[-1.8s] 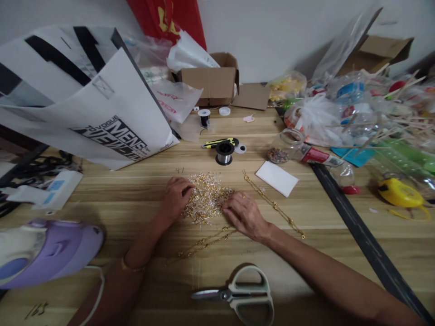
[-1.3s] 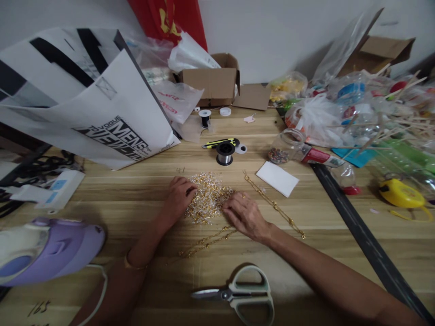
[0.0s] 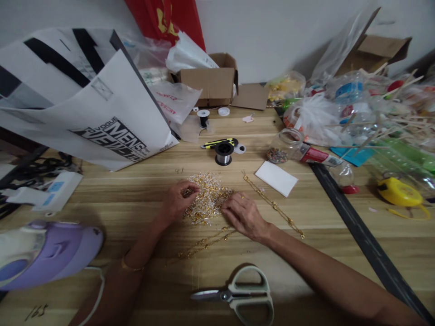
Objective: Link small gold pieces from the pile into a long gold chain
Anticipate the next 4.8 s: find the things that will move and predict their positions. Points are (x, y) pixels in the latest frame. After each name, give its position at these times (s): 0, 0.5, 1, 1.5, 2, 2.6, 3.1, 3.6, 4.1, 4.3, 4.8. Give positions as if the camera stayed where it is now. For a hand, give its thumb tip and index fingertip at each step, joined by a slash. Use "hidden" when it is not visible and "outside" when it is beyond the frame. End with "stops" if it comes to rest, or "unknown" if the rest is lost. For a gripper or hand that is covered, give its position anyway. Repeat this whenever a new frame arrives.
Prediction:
left hand: (197, 192)/(199, 190) (194, 188)/(196, 189) (197, 190)/(198, 192) (197, 190)/(197, 193) (203, 194)/(202, 195) (225, 217)/(232, 218) (222, 209)/(225, 213) (225, 204)/(226, 211) (230, 216)/(227, 222) (231, 194)/(232, 197) (236, 184)/(234, 187)
right hand: (225, 211)/(223, 212) (226, 211)/(222, 212) (226, 211)/(222, 212) (226, 211)/(222, 212) (241, 188)/(241, 191) (247, 180)/(246, 185) stops

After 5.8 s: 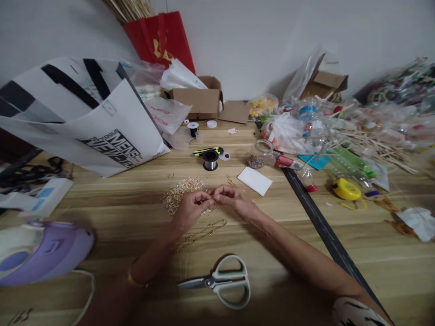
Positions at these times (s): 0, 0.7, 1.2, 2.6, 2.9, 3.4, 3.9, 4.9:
small gold link piece: (213, 196) (212, 199) (212, 197) (210, 203) (211, 202) (211, 201) (211, 203) (211, 209)
left hand: (213, 202)/(212, 205) (212, 203)/(209, 200) (206, 205)/(203, 200) (209, 211)/(207, 203) (208, 207)/(211, 206) (210, 212)/(209, 203) (207, 208)/(211, 215) (212, 217)/(218, 223)
right hand: (215, 197)/(215, 200) (211, 200)/(214, 204) (213, 197)/(215, 202) (212, 205)/(211, 208) (210, 201)/(212, 205) (210, 196)/(213, 201) (211, 197)/(213, 201) (208, 201)/(211, 204)

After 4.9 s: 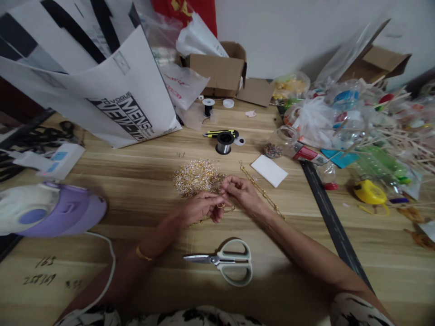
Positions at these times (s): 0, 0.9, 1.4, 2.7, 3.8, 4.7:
left hand: (224, 201)/(229, 208) (230, 205)/(229, 216) (230, 205)/(227, 215) (227, 200)/(226, 207) (225, 203)/(227, 207) (225, 203)/(226, 210)

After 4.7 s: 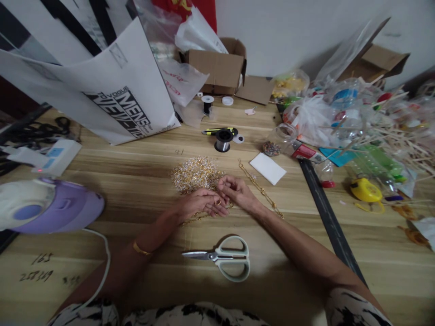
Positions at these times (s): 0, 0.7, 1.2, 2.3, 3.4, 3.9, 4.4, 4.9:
long gold chain: (198, 216) (198, 216) (198, 216) (234, 217) hidden (203, 219) hidden hidden
small gold link piece: (217, 192) (218, 191) (222, 192) (246, 207) hidden hidden hidden hidden
left hand: (223, 200)/(225, 207) (225, 202)/(225, 206) (224, 205)/(223, 209) (236, 213)/(231, 222) (237, 207)/(232, 211) (238, 190)/(249, 184) (228, 202)/(223, 209) (227, 200)/(224, 207)
right hand: (218, 187)/(220, 190) (219, 187)/(221, 190) (222, 186)/(224, 191) (248, 202)/(249, 204) (254, 211)/(256, 212) (230, 219)/(231, 221) (227, 204)/(230, 207) (227, 205)/(228, 207)

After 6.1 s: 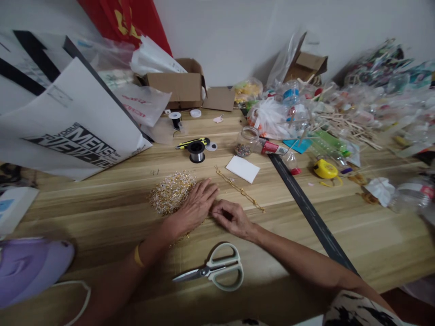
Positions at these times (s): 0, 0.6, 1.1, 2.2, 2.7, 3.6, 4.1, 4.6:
long gold chain: (187, 236) (189, 234) (189, 231) (195, 226) (193, 228) hidden hidden (193, 230)
left hand: (209, 205)/(220, 193) (211, 206)/(220, 196) (195, 203)/(201, 199) (187, 232)/(187, 236) (186, 232)/(182, 238) (207, 213)/(209, 217) (206, 214)/(207, 219) (199, 206)/(202, 210)

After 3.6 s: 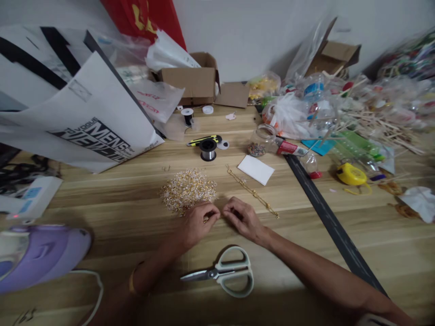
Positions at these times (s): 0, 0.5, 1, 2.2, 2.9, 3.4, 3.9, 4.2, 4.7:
left hand: (218, 214)/(219, 218) (216, 215)/(217, 220) (210, 206)/(212, 210) (203, 187)/(207, 186) (216, 190)/(215, 195) (213, 189)/(213, 192) (212, 204)/(213, 205) stops
right hand: (226, 213)/(225, 217) (224, 218)/(219, 218) (224, 215)/(222, 218) (225, 212)/(223, 216) (226, 212)/(225, 217) (227, 212)/(226, 217) (226, 209)/(225, 213) (224, 207)/(223, 210) (222, 206)/(218, 207)

